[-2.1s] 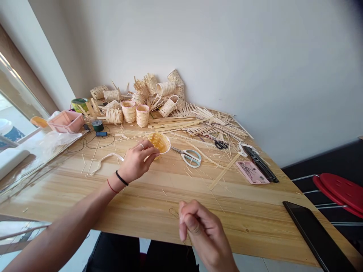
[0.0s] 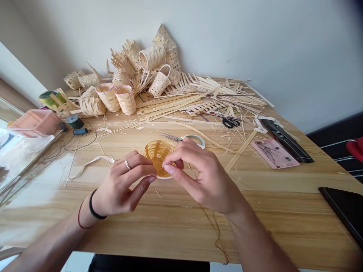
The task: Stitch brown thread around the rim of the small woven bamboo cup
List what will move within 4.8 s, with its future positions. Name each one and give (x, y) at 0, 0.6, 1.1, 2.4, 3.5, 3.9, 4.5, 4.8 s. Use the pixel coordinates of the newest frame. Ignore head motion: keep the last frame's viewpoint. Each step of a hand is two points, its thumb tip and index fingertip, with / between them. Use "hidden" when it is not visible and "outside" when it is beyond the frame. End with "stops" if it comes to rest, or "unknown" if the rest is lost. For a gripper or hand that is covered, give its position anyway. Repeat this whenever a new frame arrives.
small yellow woven bamboo cup: (160, 158) (160, 160) (160, 160) (158, 158) (157, 157) (156, 156) (151, 152) (151, 153)
brown thread: (217, 230) (216, 236) (217, 239) (212, 235) (210, 234) (210, 235) (206, 236) (208, 233)
left hand: (152, 177)/(158, 177) (152, 179)/(158, 181) (152, 178)/(159, 180) (154, 177)/(159, 177) (152, 175)/(161, 166) (150, 173)/(157, 170) (147, 167)/(155, 167) (146, 166)/(153, 167)
right hand: (167, 164)/(167, 172) (164, 171)/(163, 181) (164, 171)/(165, 182) (166, 160)/(156, 155) (165, 160)/(157, 160) (164, 160)/(157, 160) (166, 158)/(162, 158) (167, 162)/(164, 161)

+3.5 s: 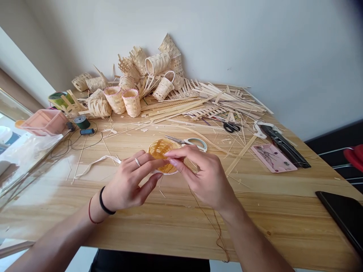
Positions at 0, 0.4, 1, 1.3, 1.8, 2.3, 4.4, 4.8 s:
small yellow woven bamboo cup: (164, 156) (163, 155) (159, 151) (159, 152) (160, 153) (162, 151) (120, 130) (116, 124)
brown thread: (217, 227) (216, 227) (213, 228) (215, 224) (211, 237) (211, 235) (142, 152) (136, 153)
left hand: (159, 173)/(168, 164) (158, 171)/(165, 168) (155, 166)/(163, 165) (155, 164)/(160, 165) (157, 166)/(160, 167) (157, 165)/(159, 167) (122, 132)/(126, 134) (117, 128)/(119, 130)
right hand: (173, 159)/(165, 158) (171, 159)/(165, 159) (174, 157)/(170, 157) (175, 161)/(173, 159) (161, 175)/(157, 172) (159, 175)/(156, 182) (236, 193)/(233, 198) (224, 117)/(222, 129)

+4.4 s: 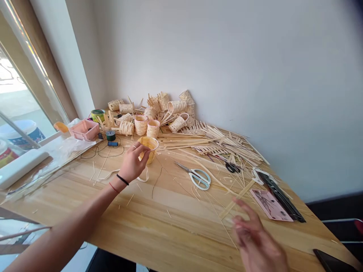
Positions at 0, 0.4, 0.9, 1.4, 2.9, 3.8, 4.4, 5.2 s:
small yellow woven bamboo cup: (147, 148) (145, 143) (142, 141) (139, 140) (152, 146) (162, 151) (154, 149) (147, 147)
brown thread: (160, 170) (157, 169) (188, 153) (193, 157) (171, 166) (166, 176) (172, 175) (193, 161)
left hand: (149, 150)/(150, 152) (145, 146)/(146, 148) (141, 143)/(141, 144) (140, 143)/(139, 144) (152, 152)/(153, 153) (157, 162)/(163, 161) (153, 155)/(155, 155) (148, 150)/(149, 151)
right hand: (236, 221)/(233, 227) (229, 158)/(227, 167) (239, 161)/(234, 170) (255, 162)/(253, 170) (202, 170)/(195, 170) (170, 186)/(170, 178) (187, 179)/(184, 186) (266, 165)/(269, 170)

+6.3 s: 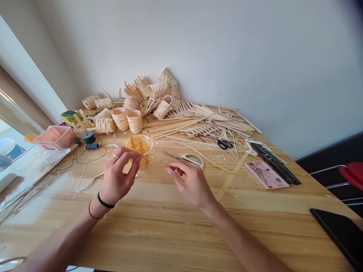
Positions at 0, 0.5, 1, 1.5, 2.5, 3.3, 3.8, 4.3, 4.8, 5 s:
small yellow woven bamboo cup: (139, 150) (148, 154) (133, 148) (122, 145) (135, 149) (157, 160) (159, 162) stops
brown thread: (155, 161) (156, 170) (165, 165) (180, 157) (166, 170) (172, 176) (174, 177) stops
left hand: (138, 157)/(140, 158) (146, 165)/(150, 165) (133, 153)/(135, 154) (124, 147)/(124, 148) (134, 154)/(133, 155) (153, 172)/(155, 172) (154, 173)/(157, 175) stops
right hand: (167, 169)/(165, 168) (162, 171)/(160, 176) (175, 167)/(177, 175) (220, 145)/(220, 150) (184, 171)/(179, 172) (159, 191)/(151, 193) (158, 192)/(151, 194) (157, 192)/(151, 196) stops

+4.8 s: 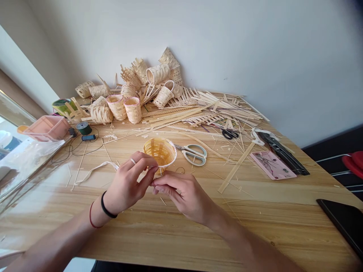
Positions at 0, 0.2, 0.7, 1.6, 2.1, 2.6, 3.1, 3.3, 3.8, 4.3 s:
small yellow woven bamboo cup: (160, 153) (160, 153) (160, 154) (160, 155) (159, 154) (154, 153) (159, 153) (158, 154) (159, 159) (161, 161)
brown thread: (177, 170) (177, 170) (177, 170) (178, 171) (176, 169) (161, 180) (167, 180) (168, 182) (167, 180) (173, 187)
left hand: (155, 167)/(158, 169) (155, 168)/(157, 169) (155, 168)/(158, 170) (156, 169)/(160, 171) (156, 169)/(159, 168) (152, 165)/(156, 164) (161, 177)/(160, 164) (160, 175)/(159, 164) (162, 177)/(161, 176) (163, 182)/(165, 180)
right hand: (158, 185)/(151, 191) (158, 185)/(151, 191) (159, 185)/(152, 192) (159, 184)/(154, 190) (164, 181)/(155, 186) (169, 183)/(161, 189) (174, 180)/(170, 189) (174, 180)/(170, 188) (168, 172)/(163, 172) (167, 172)/(167, 179)

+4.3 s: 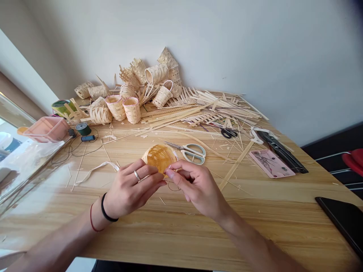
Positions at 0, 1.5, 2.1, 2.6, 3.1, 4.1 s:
small yellow woven bamboo cup: (160, 160) (145, 146) (128, 139) (129, 139) (125, 139) (138, 144)
brown thread: (172, 186) (173, 171) (181, 172) (182, 170) (191, 153) (172, 160)
left hand: (162, 181)/(164, 179) (146, 160)/(147, 162) (133, 146)/(132, 149) (133, 147)/(132, 150) (129, 144)/(128, 148) (141, 154)/(141, 156)
right hand: (166, 171)/(166, 178) (186, 159)/(182, 164) (214, 152)/(211, 160) (223, 133)/(222, 139) (261, 123)/(265, 130) (208, 140)/(204, 142)

